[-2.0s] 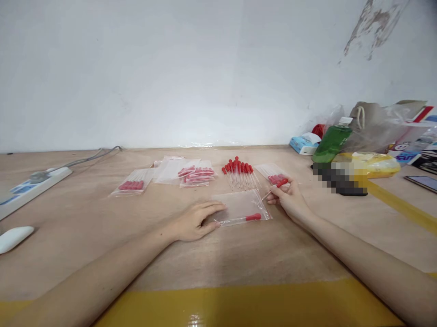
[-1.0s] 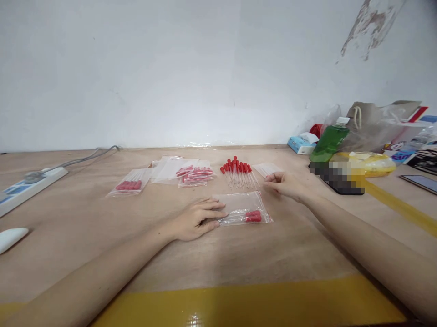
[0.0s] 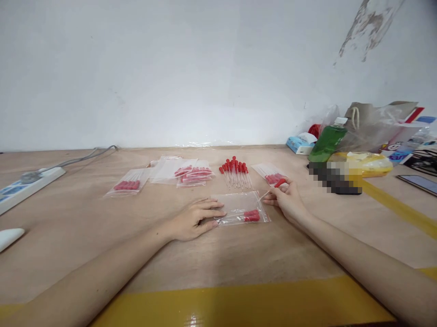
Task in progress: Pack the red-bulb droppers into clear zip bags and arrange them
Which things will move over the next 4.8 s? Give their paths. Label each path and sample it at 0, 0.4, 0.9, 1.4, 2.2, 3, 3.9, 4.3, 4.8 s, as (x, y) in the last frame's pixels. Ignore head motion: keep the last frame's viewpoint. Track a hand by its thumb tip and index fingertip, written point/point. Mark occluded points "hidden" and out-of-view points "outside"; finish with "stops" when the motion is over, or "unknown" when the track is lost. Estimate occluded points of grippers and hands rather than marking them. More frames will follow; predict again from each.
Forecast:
red-bulb dropper: (272, 189) (255, 202) (241, 209) (240, 209) (240, 209) hidden hidden hidden hidden
red-bulb dropper: hidden hidden hidden (247, 174) (273, 185) (239, 203) (236, 204) (236, 204) hidden
red-bulb dropper: hidden hidden hidden hidden hidden hidden hidden (271, 178) (256, 192)
left hand: (217, 224)/(228, 213) (217, 224)/(226, 204) (216, 224)/(227, 210) (217, 224)/(227, 211) (217, 224)/(227, 211) (218, 223)/(226, 203) stops
right hand: (268, 188)/(280, 180) (260, 203)/(264, 199) (258, 199)/(256, 200) (244, 176)/(247, 174) (271, 183)/(282, 172) (252, 203)/(251, 200) unknown

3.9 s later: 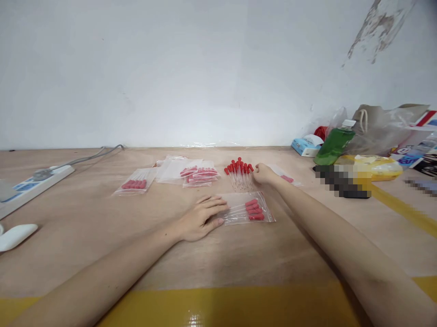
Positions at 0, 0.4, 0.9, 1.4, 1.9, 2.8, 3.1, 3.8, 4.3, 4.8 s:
clear zip bag of droppers: (244, 208) (244, 208) (244, 207) (244, 207) (244, 207) (283, 172) (271, 174) (276, 173) stops
clear zip bag: hidden hidden hidden hidden hidden hidden hidden (169, 171) (199, 166) (223, 205)
red-bulb dropper: hidden (276, 180) (262, 194) (245, 202) (240, 202) hidden hidden hidden hidden hidden
red-bulb dropper: hidden hidden hidden hidden hidden hidden hidden (248, 173) (256, 167) (269, 184)
left hand: (223, 221)/(232, 208) (224, 222)/(232, 208) (223, 222)/(231, 206) (223, 222)/(231, 203) (223, 222)/(231, 205) (222, 219)/(227, 204) (215, 205)/(216, 195) (172, 174)/(167, 172) (191, 184)/(193, 184) (218, 229)/(228, 209)

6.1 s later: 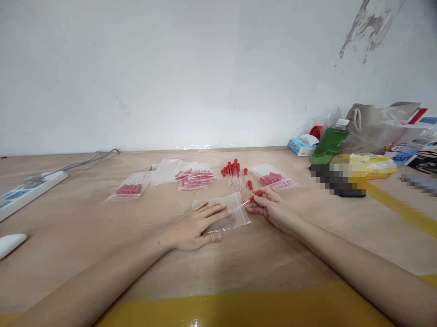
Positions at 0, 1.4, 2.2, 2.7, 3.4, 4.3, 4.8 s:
clear zip bag: (225, 213) (231, 214) (233, 214) (233, 211) (229, 212) (233, 210) (236, 209)
red-bulb dropper: (249, 200) (230, 220) (230, 220) (230, 220) hidden hidden hidden
red-bulb dropper: (251, 190) (251, 190) (268, 188) (250, 205) (233, 214) stops
left hand: (222, 239)/(231, 212) (213, 227)/(221, 219) (212, 228)/(224, 219) (213, 228)/(223, 208) (214, 230)/(225, 208) (216, 222)/(223, 211) (213, 220)/(222, 211)
right hand: (252, 196)/(255, 194) (251, 200)/(253, 201) (266, 183)/(272, 169) (255, 206)/(256, 202) (247, 213)/(244, 201) (254, 215)/(253, 200) (250, 175)/(251, 173)

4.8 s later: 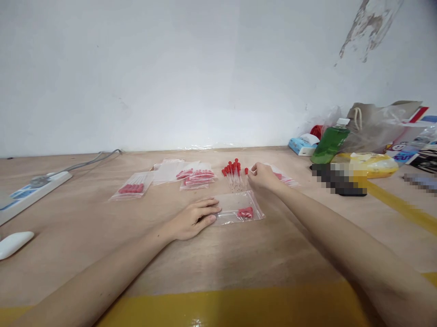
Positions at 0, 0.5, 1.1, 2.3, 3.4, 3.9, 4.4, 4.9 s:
red-bulb dropper: (247, 177) (259, 170) (256, 195) (235, 206) (235, 206) hidden hidden hidden
red-bulb dropper: hidden hidden hidden hidden (256, 167) (263, 187) (245, 200) (232, 204)
right hand: (251, 175)/(252, 173) (258, 168)/(263, 153) (265, 190)/(268, 187) (254, 189)/(253, 187) (256, 169)/(257, 160) (262, 186)/(270, 179) (251, 201)/(252, 201) (252, 194)/(252, 192)

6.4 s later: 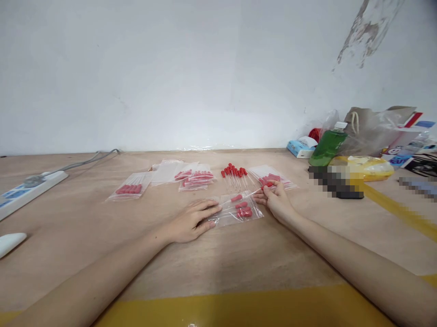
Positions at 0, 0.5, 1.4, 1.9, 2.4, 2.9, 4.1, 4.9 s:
clear zip bag: (236, 208) (236, 208) (235, 209) (265, 181) (270, 176) stops
clear zip bag: hidden hidden hidden hidden (167, 170) (164, 167) (231, 213) (228, 213)
red-bulb dropper: (261, 189) (244, 198) hidden hidden hidden hidden hidden hidden
red-bulb dropper: hidden hidden hidden hidden hidden (249, 180) (262, 191) (240, 208)
left hand: (214, 223)/(224, 209) (214, 223)/(224, 208) (214, 225)/(226, 213) (198, 200)/(202, 189) (168, 173)/(158, 173) (156, 171)/(154, 172) (219, 228)/(226, 211) (219, 227)/(224, 204)
right hand: (259, 185)/(268, 182) (249, 198)/(251, 195) (248, 195)/(248, 199) (277, 177)/(276, 177) (284, 175)/(296, 173) (249, 180)/(249, 180) (255, 192)/(268, 178) (251, 209)/(249, 206)

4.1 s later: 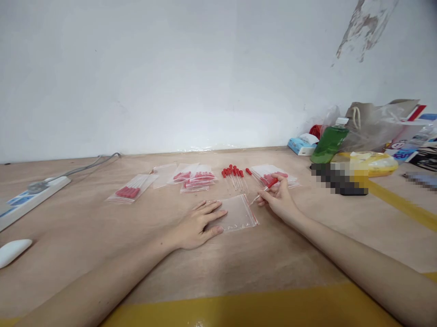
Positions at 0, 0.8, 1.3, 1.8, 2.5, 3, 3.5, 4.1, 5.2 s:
red-bulb dropper: (264, 191) (242, 208) (236, 211) (234, 216) stops
red-bulb dropper: (253, 177) (253, 177) (253, 177) (253, 177) (261, 177) (257, 196) (243, 209) (232, 210) (231, 208)
red-bulb dropper: hidden hidden hidden hidden hidden hidden hidden (243, 180) (267, 187)
right hand: (257, 191)/(269, 176) (253, 209)/(251, 205) (249, 207)/(250, 207) (256, 187)/(254, 187) (259, 176)/(266, 160) (261, 189)/(267, 185) (252, 208)/(251, 203) (249, 202)/(249, 207) (265, 185)/(273, 173)

